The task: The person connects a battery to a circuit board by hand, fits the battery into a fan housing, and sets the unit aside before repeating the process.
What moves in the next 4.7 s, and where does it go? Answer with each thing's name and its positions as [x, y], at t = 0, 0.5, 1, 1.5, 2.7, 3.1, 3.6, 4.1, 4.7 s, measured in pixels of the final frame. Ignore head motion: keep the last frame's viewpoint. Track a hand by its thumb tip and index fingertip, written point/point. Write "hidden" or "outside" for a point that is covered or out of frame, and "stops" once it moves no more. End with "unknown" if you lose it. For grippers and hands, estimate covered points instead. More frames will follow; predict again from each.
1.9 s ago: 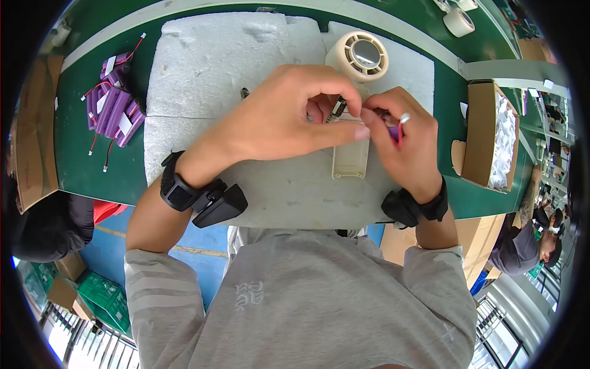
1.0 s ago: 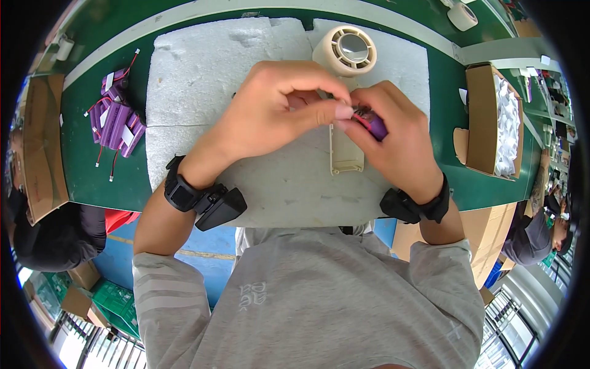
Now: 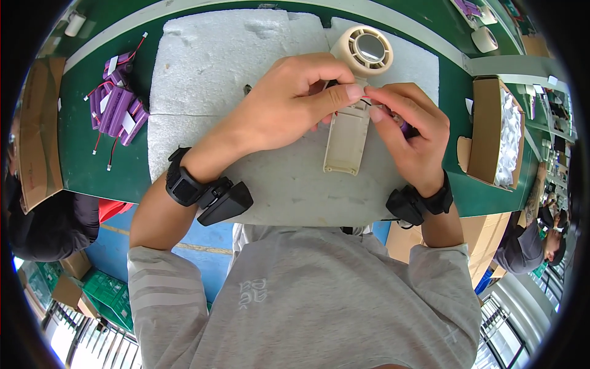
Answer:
small green circuit board: [347, 95] [336, 88] [333, 83] hidden hidden [327, 85] [337, 92] [332, 112] [323, 93]
left hand: [355, 94]/[346, 103] [357, 100]/[353, 103] [358, 95]/[351, 99] [360, 94]/[351, 101] [359, 103]/[355, 105] [349, 108]/[356, 99] [344, 118]/[355, 101] [354, 117]/[349, 109] [341, 111]/[339, 106]
right hand: [365, 114]/[367, 91] [360, 109]/[366, 102] [358, 111]/[374, 99] [364, 109]/[370, 91] [369, 108]/[369, 96] [364, 103]/[365, 94] [358, 112]/[356, 100] [357, 112]/[360, 102] [356, 110]/[355, 98]

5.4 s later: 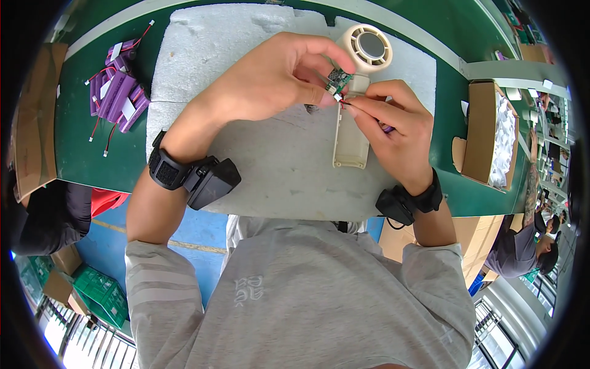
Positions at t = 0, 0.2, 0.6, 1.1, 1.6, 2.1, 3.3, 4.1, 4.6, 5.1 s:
purple battery pack: [388, 126] [388, 125] [388, 125] [389, 126] [396, 123] [398, 121] [391, 112] [397, 117] [392, 121] [394, 122]
small green circuit board: [338, 82] [341, 84] [343, 81] [345, 82] [358, 85] [362, 86] [367, 88] [363, 97] stops
left hand: [329, 101]/[354, 82] [328, 101]/[350, 83] [331, 104]/[351, 78] [335, 105]/[352, 80] [344, 101]/[365, 75] [343, 98]/[364, 72] [340, 97]/[354, 83] [338, 102]/[350, 83] [338, 104]/[359, 86] [339, 103]/[362, 85]
right hand: [352, 111]/[352, 103] [356, 108]/[350, 95] [357, 106]/[353, 93] [356, 108]/[356, 101] [366, 106]/[362, 94] [376, 98]/[375, 69] [365, 100]/[369, 75] [369, 106]/[370, 86] stops

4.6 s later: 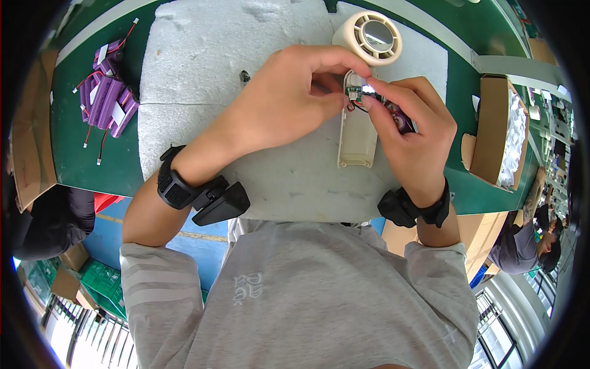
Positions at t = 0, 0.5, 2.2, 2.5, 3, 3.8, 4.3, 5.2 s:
cream handheld fan housing: [361, 87] [363, 87] [353, 66] [339, 74] [337, 70] [341, 73] [342, 71] [349, 74]
purple battery pack: [399, 119] [403, 120] [393, 131] [369, 140] [370, 118] [394, 125] [374, 133] [346, 124]
small green circuit board: [362, 93] [364, 93] [356, 73] [343, 80] [344, 78] [350, 80] [356, 75] [358, 80]
left hand: [341, 99]/[363, 79] [342, 98]/[366, 79] [342, 85]/[366, 69] [325, 91]/[346, 69] [335, 94]/[348, 68] [340, 91]/[358, 69] [340, 85]/[358, 70] [345, 83]/[362, 71]
right hand: [370, 102]/[372, 82] [373, 102]/[376, 84] [394, 123]/[376, 84] [395, 189]/[356, 101] [399, 160]/[367, 91] [427, 183]/[375, 93] [391, 180]/[374, 90] [346, 157]/[354, 112]

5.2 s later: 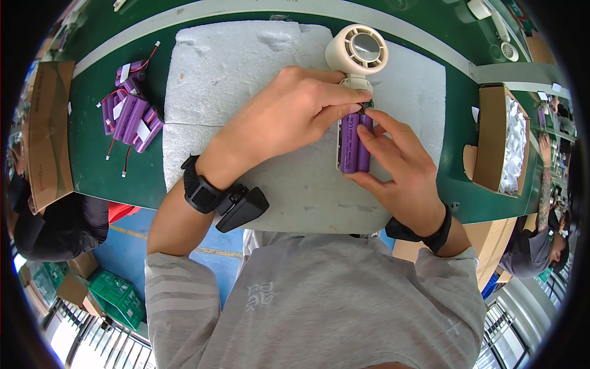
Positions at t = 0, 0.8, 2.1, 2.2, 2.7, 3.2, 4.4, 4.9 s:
cream handheld fan housing: [356, 95] [359, 96] outside stops
purple battery pack: [355, 142] [358, 138] outside stops
cream handheld fan housing: hidden hidden hidden hidden [519, 66] [519, 71] [469, 110] [469, 110]
left hand: [352, 107]/[366, 95] [350, 133]/[363, 102] [323, 72]/[323, 33] [312, 74]/[315, 40] [280, 63]/[286, 51] [277, 69]/[281, 60] [290, 69]/[295, 57] [289, 72]/[293, 62]
right hand: [355, 173]/[361, 132] [352, 165]/[368, 110] [402, 32]/outside [543, 160]/[539, 95] [551, 116]/[555, 115] [516, 71]/[522, 71] unknown

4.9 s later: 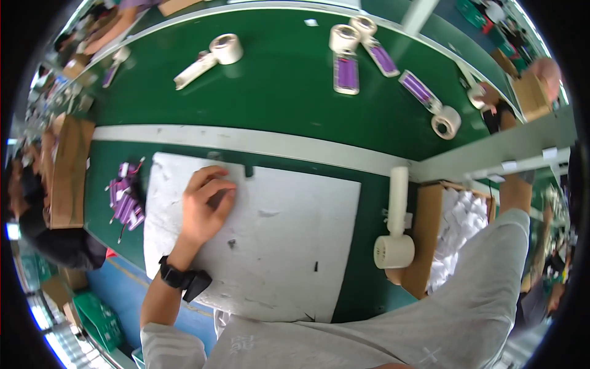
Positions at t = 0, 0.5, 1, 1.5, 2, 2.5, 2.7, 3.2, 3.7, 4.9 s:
cream handheld fan housing: [474, 89] [543, 102] [446, 276] [435, 254] [425, 236] [415, 221] stops
cream handheld fan housing: [210, 59] [210, 59] [210, 59] [210, 59] [265, 63] [253, 209] [253, 219] [250, 224] stops
purple battery pack: hidden hidden [130, 199] [130, 199] [130, 199] [132, 196] [133, 195] [258, 254] [291, 222] [277, 244]
small green circuit board: hidden hidden hidden hidden hidden [247, 202] [243, 214] [223, 230] [248, 217] [254, 218]
left hand: [230, 193]/[232, 187] [250, 184]/[252, 177] [262, 217]/[267, 202] [260, 221]/[263, 208] [212, 167]/[210, 150] [149, 180]/[145, 160] [142, 184]/[143, 166] [235, 240]/[224, 215] [252, 230]/[252, 218] [255, 230]/[259, 223]
right hand: [510, 153]/[512, 140] [543, 138]/[545, 126] [430, 302]/[461, 263] [359, 197]/[372, 160] [266, 76]/[262, 73] [286, 255]/[274, 249] [277, 270]/[270, 263] [281, 224]/[267, 212] [309, 200]/[311, 192] [275, 234]/[268, 226]

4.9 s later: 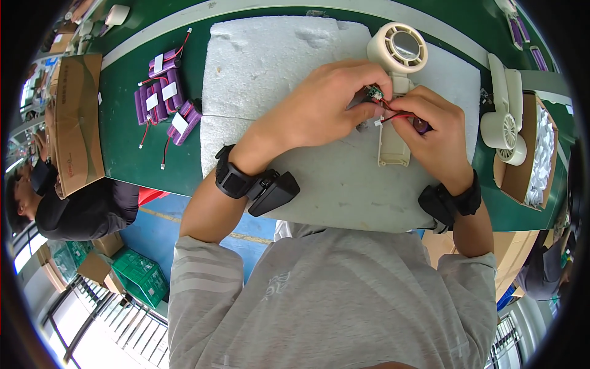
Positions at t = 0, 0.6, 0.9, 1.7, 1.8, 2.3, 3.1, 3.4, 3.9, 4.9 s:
purple battery pack: [420, 124] [415, 128] [418, 124] [430, 124] [432, 125] [429, 123] [431, 123] [430, 125] [430, 118] [434, 117]
small green circuit board: [373, 94] [372, 111] [377, 95] [375, 93] [373, 94] [375, 90] [382, 86] [386, 85] [396, 91] [400, 91]
left hand: [373, 112]/[383, 100] [358, 108]/[377, 104] [371, 116]/[388, 105] [381, 112]/[389, 99] [381, 109]/[390, 96] [372, 111]/[390, 92] [374, 109]/[387, 79] [375, 106]/[390, 78] [379, 100]/[395, 77] [374, 97]/[391, 84]
right hand: [397, 116]/[393, 105] [395, 118]/[393, 111] [395, 117]/[394, 113] [399, 111]/[395, 101] [398, 109]/[394, 100] [395, 114]/[390, 105] [397, 112]/[398, 109] [396, 110]/[397, 107] [397, 100]/[403, 78] [398, 101]/[402, 76]

